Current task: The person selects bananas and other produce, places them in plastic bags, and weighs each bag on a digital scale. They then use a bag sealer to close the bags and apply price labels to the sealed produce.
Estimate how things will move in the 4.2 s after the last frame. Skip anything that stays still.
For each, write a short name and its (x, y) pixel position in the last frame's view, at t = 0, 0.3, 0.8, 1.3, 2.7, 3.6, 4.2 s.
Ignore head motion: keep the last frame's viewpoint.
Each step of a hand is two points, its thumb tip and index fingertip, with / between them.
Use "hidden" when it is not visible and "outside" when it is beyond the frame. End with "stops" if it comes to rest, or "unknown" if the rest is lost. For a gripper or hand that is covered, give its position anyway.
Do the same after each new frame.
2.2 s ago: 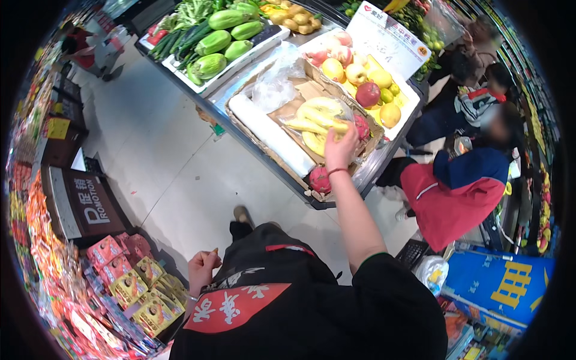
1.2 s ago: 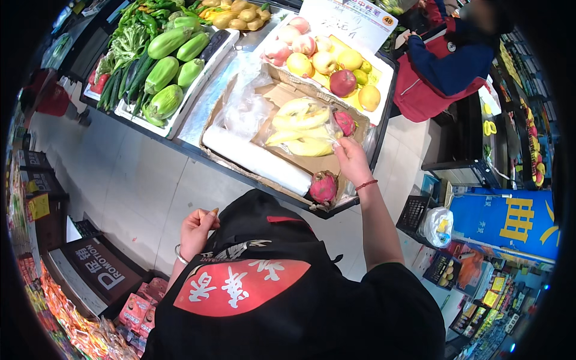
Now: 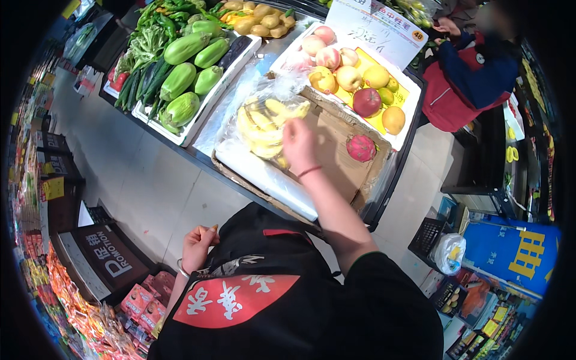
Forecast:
clear plastic bag of bananas: (266, 124) (268, 124) (274, 127) (301, 118) (307, 136) (282, 156) (278, 155)
left hand: (211, 229)/(210, 239) (210, 232)/(209, 242) (210, 235)/(209, 246) (214, 235)/(212, 246) (219, 238)/(216, 248) (220, 231)/(220, 226) (221, 211)/(226, 209)
right hand: (279, 129)/(281, 127) (277, 100)/(290, 89) (281, 76)/(280, 74) (321, 73)/(317, 68) (311, 95)/(306, 104) (242, 218)/(239, 217) (285, 177)/(288, 158)

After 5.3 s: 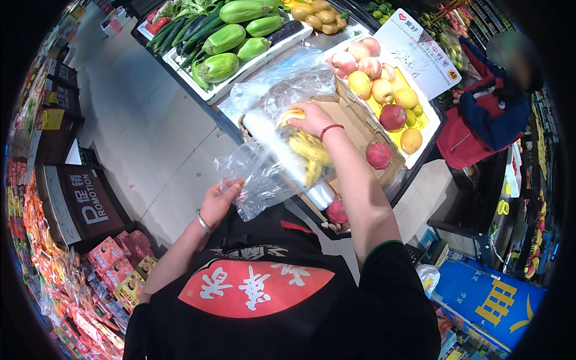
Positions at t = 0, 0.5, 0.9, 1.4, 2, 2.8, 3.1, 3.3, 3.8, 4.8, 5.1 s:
clear plastic bag of bananas: (301, 148) (304, 146) (305, 139) (346, 128) (347, 117) (336, 150) (335, 152) (334, 156) (339, 149) (355, 137) (355, 146)
left hand: (238, 185)/(244, 182) (234, 179)/(240, 176) (279, 117)/(286, 115) (320, 93)/(327, 96) (289, 101)/(329, 108) (306, 126)/(296, 94) (295, 114)/(297, 103) (290, 111)/(299, 105) (287, 126)/(326, 135) (306, 124)/(320, 131) (304, 132)/(317, 133)
right hand: (290, 122)/(291, 110) (298, 112)/(296, 108) (315, 164)/(327, 122) (382, 101)/(372, 95) (421, 98)/(404, 87) (444, 175)/(403, 125) (420, 132)/(405, 118) (427, 145)/(403, 115) (414, 137)/(397, 112) (418, 128)/(415, 116) (424, 138)/(415, 128)

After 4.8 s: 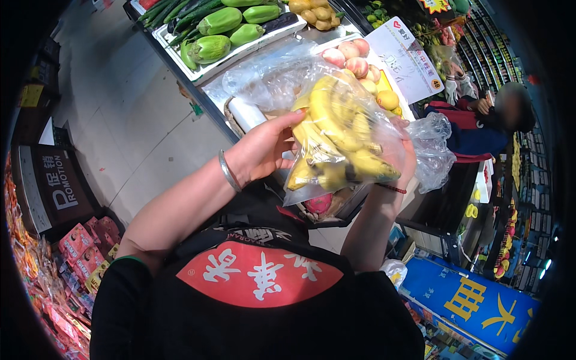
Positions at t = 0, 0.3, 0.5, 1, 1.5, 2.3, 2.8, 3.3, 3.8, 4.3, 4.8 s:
clear plastic bag of bananas: (340, 130) (338, 140) (330, 140) (313, 125) (306, 111) (314, 137) (309, 138) stops
left hand: (302, 112)/(312, 121) (297, 120)/(307, 122) (285, 125)/(291, 128) (253, 146)/(262, 150) (238, 147)/(245, 149) (252, 130)/(260, 124) (267, 155)/(254, 158) (250, 145)/(237, 151) (235, 142)/(229, 150) (241, 150)/(233, 161) (242, 152)/(236, 165)
right hand: (403, 128)/(402, 118) (405, 139)/(398, 129) (399, 131)/(387, 128) (363, 127)/(363, 122) (332, 120)/(336, 117) (285, 162)/(292, 145) (329, 193)/(336, 188) (312, 188)/(318, 182) (312, 188)/(314, 184) (309, 189)/(311, 181) (295, 184)/(295, 180)

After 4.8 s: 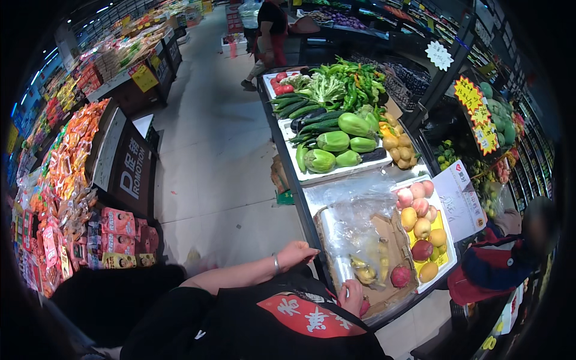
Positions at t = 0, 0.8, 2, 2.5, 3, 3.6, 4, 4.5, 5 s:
clear plastic bag of bananas: (367, 256) (369, 257) (356, 245) (365, 236) (371, 243) (372, 251) (376, 357) hidden hidden
left hand: (319, 250)/(310, 257) (332, 259)/(341, 249) (317, 213)/(328, 212) (337, 243)/(355, 242) (361, 227)/(358, 232) (378, 250)/(388, 238) outside outside unknown
right hand: (344, 289)/(345, 285) (350, 270)/(377, 259) (338, 254)/(344, 252) (327, 219)/(337, 219) (361, 270)/(364, 268) (234, 343)/(232, 342) outside/(219, 357) outside outside

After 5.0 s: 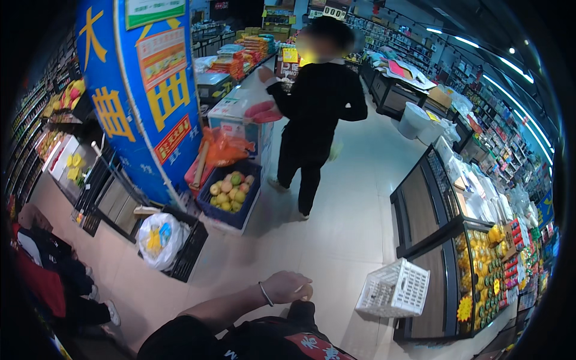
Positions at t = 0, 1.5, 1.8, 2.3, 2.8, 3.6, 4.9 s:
left hand: (306, 293)/(307, 282) (358, 113)/(353, 114) (342, 106)/(337, 108) (317, 79)/(313, 80) (278, 69)/(275, 71) (216, 76)/(214, 73) (211, 78)/(211, 81)
right hand: (342, 347)/(339, 350) (376, 148)/(375, 150) (350, 115)/(350, 118) (349, 116)/(350, 118) (299, 90)/(301, 91) (232, 85)/(233, 87) (199, 96)/(199, 98)

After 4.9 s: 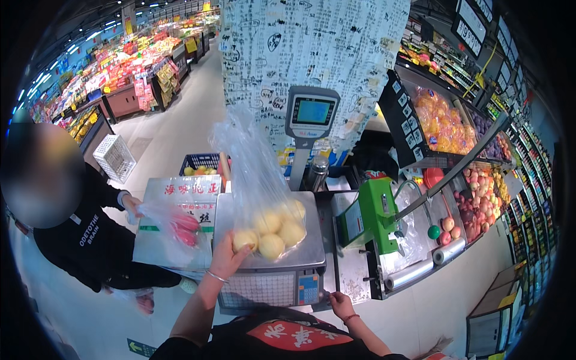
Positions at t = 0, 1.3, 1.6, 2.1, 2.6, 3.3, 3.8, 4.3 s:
clear plastic bag of yellow pears: (268, 229) (272, 225) (275, 225) (279, 222) (279, 227) (280, 225) (284, 223) (285, 223)
left hand: (250, 247)/(241, 232) (258, 246)/(234, 225) (269, 247)/(244, 224) (275, 223)/(259, 204) (266, 223)/(266, 215) (268, 226)/(265, 221) (276, 228)/(266, 217) (264, 223)/(269, 223)
right hand: (330, 297)/(330, 298) (337, 285)/(340, 272) stops

